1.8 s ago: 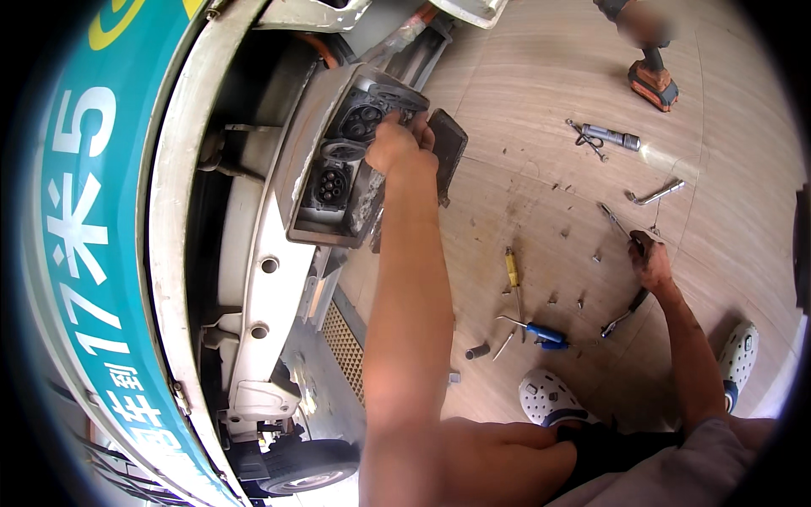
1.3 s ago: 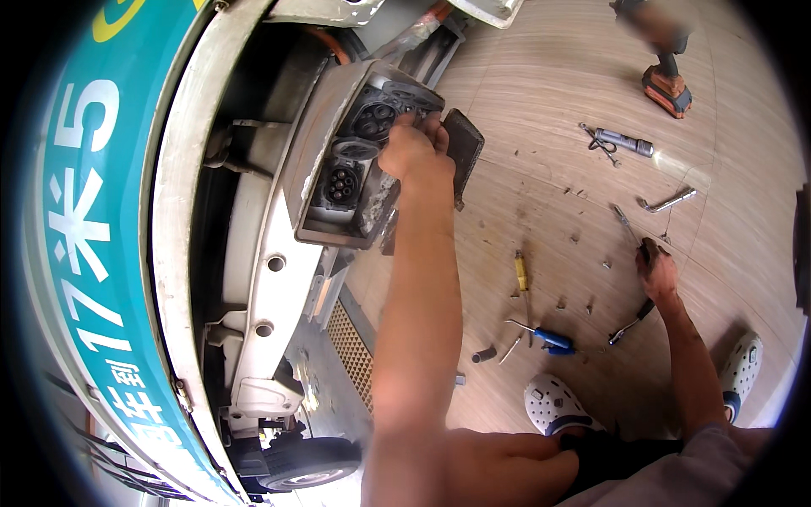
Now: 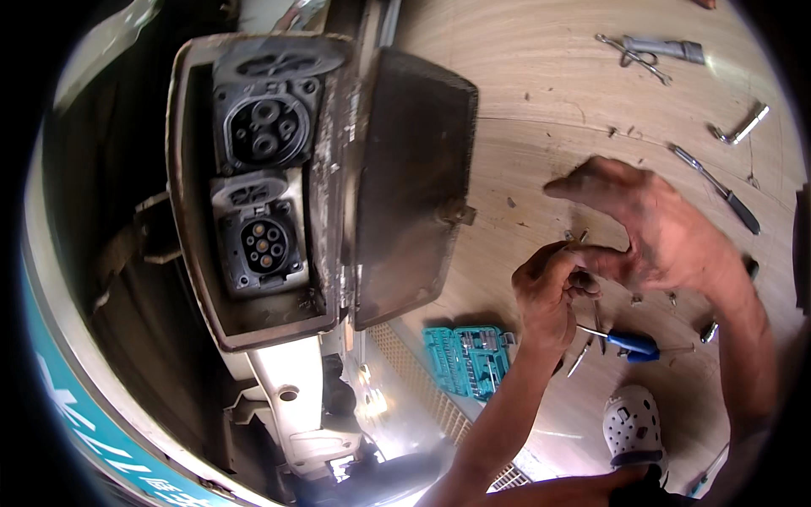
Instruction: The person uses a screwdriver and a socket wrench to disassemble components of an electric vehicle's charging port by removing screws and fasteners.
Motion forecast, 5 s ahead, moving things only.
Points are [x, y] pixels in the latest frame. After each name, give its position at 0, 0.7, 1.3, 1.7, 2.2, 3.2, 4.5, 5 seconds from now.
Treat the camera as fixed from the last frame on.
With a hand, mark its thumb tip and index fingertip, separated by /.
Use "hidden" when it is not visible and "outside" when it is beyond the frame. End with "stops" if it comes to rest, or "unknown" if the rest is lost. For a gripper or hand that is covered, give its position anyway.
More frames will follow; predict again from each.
large charging socket with round flip cap: [267, 128] [259, 135] [269, 124] [260, 132] [266, 126] [271, 120] [277, 115] [275, 115]
left hand: [568, 252]/[584, 247] [551, 275]/[557, 273] [556, 280]/[565, 276] [519, 284]/[522, 272] [485, 276]/[482, 262] [287, 179]/[222, 138] [278, 168]/[243, 123] [271, 175]/[238, 131]
right hand: [585, 241]/[562, 188] [303, 89]/[303, 65] [322, 104]/[311, 93] [278, 106]/[289, 96] [280, 77]/[300, 62] [296, 68]/[309, 59] [232, 130]/[222, 117] [269, 147]/[286, 178]

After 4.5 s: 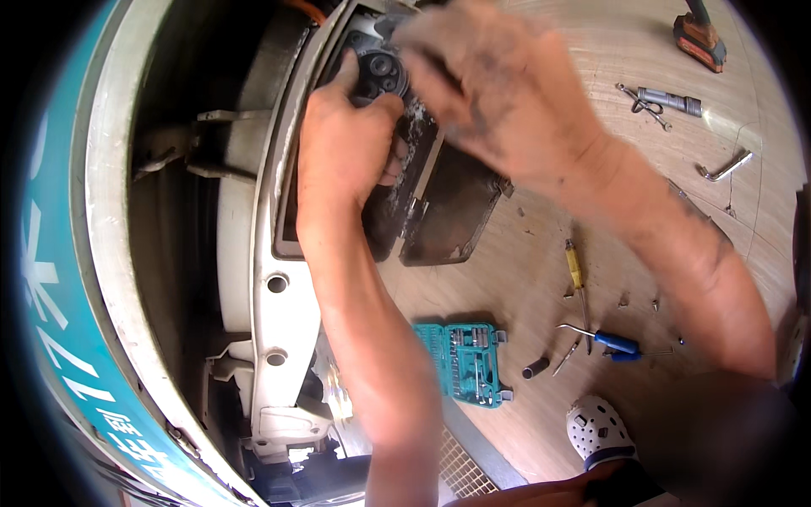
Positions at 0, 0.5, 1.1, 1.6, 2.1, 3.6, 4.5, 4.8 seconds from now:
large charging socket with round flip cap: [379, 72] [376, 71] [379, 74] [381, 75] [386, 77] [376, 81] [383, 94] [375, 90]
left hand: [394, 104]/[356, 66] [389, 106]/[347, 71] [410, 131]/[347, 77] [425, 131]/[348, 74] [423, 137]/[353, 72] [409, 139]/[360, 71] [419, 135]/[365, 63] [401, 123]/[363, 62]
right hand: [418, 50]/[416, 39] [396, 84]/[397, 113] [403, 116]/[416, 124] [410, 110]/[427, 111] [393, 41]/[391, 27] [382, 57]/[374, 38] [369, 38]/[379, 33] [368, 45]/[369, 31]

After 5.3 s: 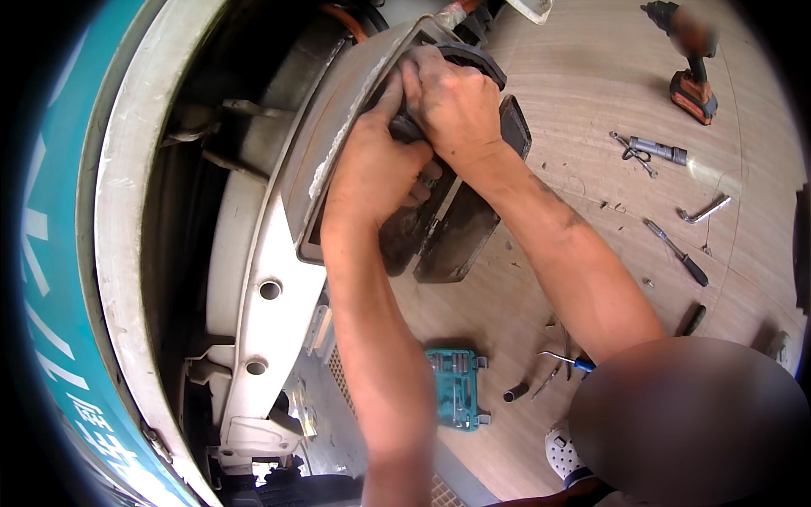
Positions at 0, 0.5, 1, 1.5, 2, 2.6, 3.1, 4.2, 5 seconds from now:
large charging socket with round flip cap: [407, 117] [404, 119] [388, 111] [386, 114] [399, 119] [385, 92] [383, 99] hidden hidden
left hand: [422, 149]/[403, 82] [422, 150]/[402, 84] [419, 139]/[400, 82] [420, 138]/[404, 91] [421, 146]/[402, 84] [382, 94]/[404, 120] [396, 109]/[378, 108] [431, 47]/[401, 75] [437, 56]/[423, 73]
right hand: [408, 67]/[418, 64] [407, 67]/[415, 64] [397, 73]/[405, 64] [395, 79]/[406, 68] [401, 69]/[417, 70] [401, 81]/[409, 82] [394, 86]/[411, 87] [404, 100]/[406, 100] [413, 94]/[415, 86]

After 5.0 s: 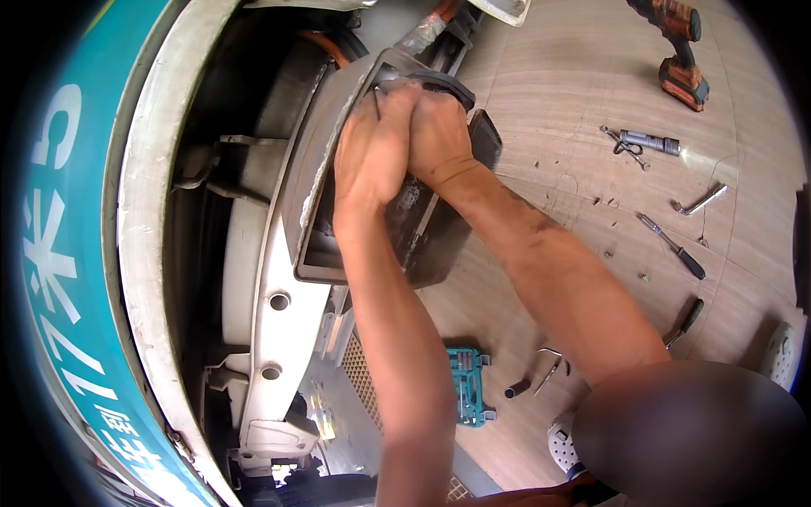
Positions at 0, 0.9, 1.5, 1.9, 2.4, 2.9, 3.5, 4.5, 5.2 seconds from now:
black-handled socket driver: [673, 246] [673, 246] [673, 246] [673, 246] [673, 246] [678, 247] [681, 239] [480, 126] [453, 120]
large charging socket with round flip cap: hidden hidden hidden [415, 122] [394, 117] [382, 117] [384, 114] [412, 114] [413, 115]
left hand: [404, 82]/[399, 95] [413, 97]/[405, 103] [384, 97]/[387, 101] [394, 100]/[382, 95] [375, 89]/[352, 81] [364, 86]/[334, 81] [371, 85]/[345, 78] [399, 103]/[369, 86] [403, 107]/[375, 90]
right hand: [393, 114]/[395, 106] [391, 106]/[388, 97] [393, 106]/[398, 97] [420, 134]/[404, 93] [686, 275]/[691, 258] [688, 282]/[694, 254] [696, 259]/[703, 252] [523, 170]/[526, 135] [483, 155]/[480, 114]

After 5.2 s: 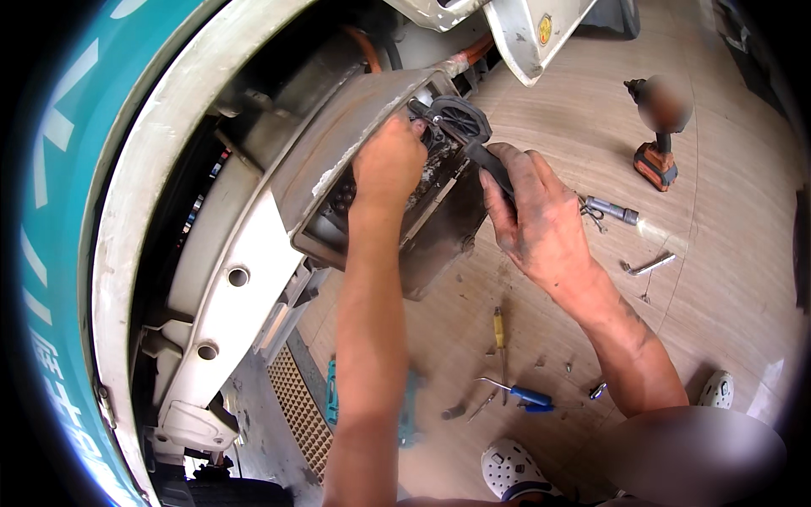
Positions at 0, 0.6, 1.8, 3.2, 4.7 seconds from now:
black-handled socket driver: [469, 147] [449, 146] [475, 125] [466, 130] [443, 131]
large charging socket with round flip cap: [423, 134] [440, 131] hidden hidden [452, 130]
left hand: [419, 125]/[397, 102] [424, 112]/[408, 91] [440, 104]/[438, 83] [427, 115]/[420, 79] [430, 125]/[422, 98]
right hand: [490, 180]/[498, 147] [472, 139]/[483, 170] [488, 102]/[503, 119] [491, 145]/[496, 122] [478, 162]/[476, 130]

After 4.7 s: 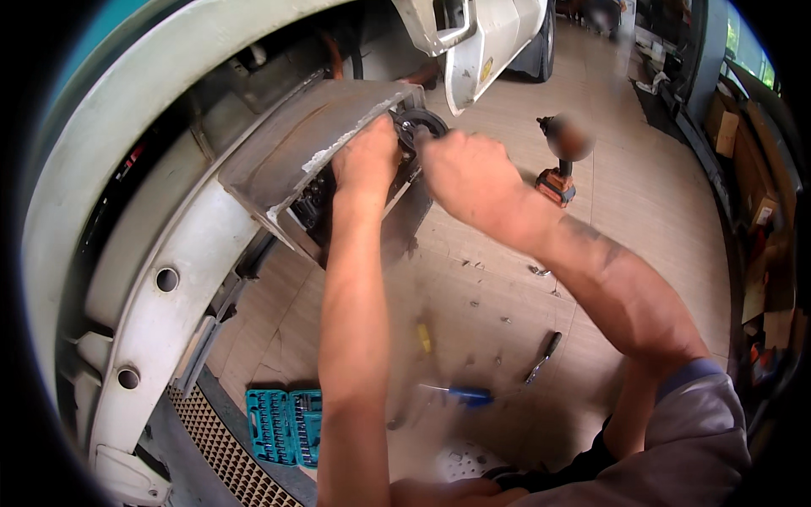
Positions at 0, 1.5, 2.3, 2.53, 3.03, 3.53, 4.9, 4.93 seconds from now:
black-handled socket driver: [417, 136] [412, 126] [417, 129] [412, 132] [406, 122] [413, 127] [444, 388] [434, 397]
large charging socket with round flip cap: [402, 142] [383, 141] [395, 140] [393, 145] [384, 136] [393, 142] [366, 137] [366, 137]
left hand: [384, 134]/[378, 110] [381, 127]/[362, 103] [394, 135]/[372, 108] [395, 128]/[378, 107] [394, 122]/[365, 93] [386, 134]/[368, 109] [409, 373]/[408, 370] [411, 377]/[408, 372]
right hand: [435, 166]/[434, 141] [422, 151]/[425, 157] [422, 140]/[423, 146] [427, 144]/[433, 141] [418, 150]/[428, 156] [434, 144]/[440, 160] [449, 395]/[443, 387] [451, 396]/[445, 388]

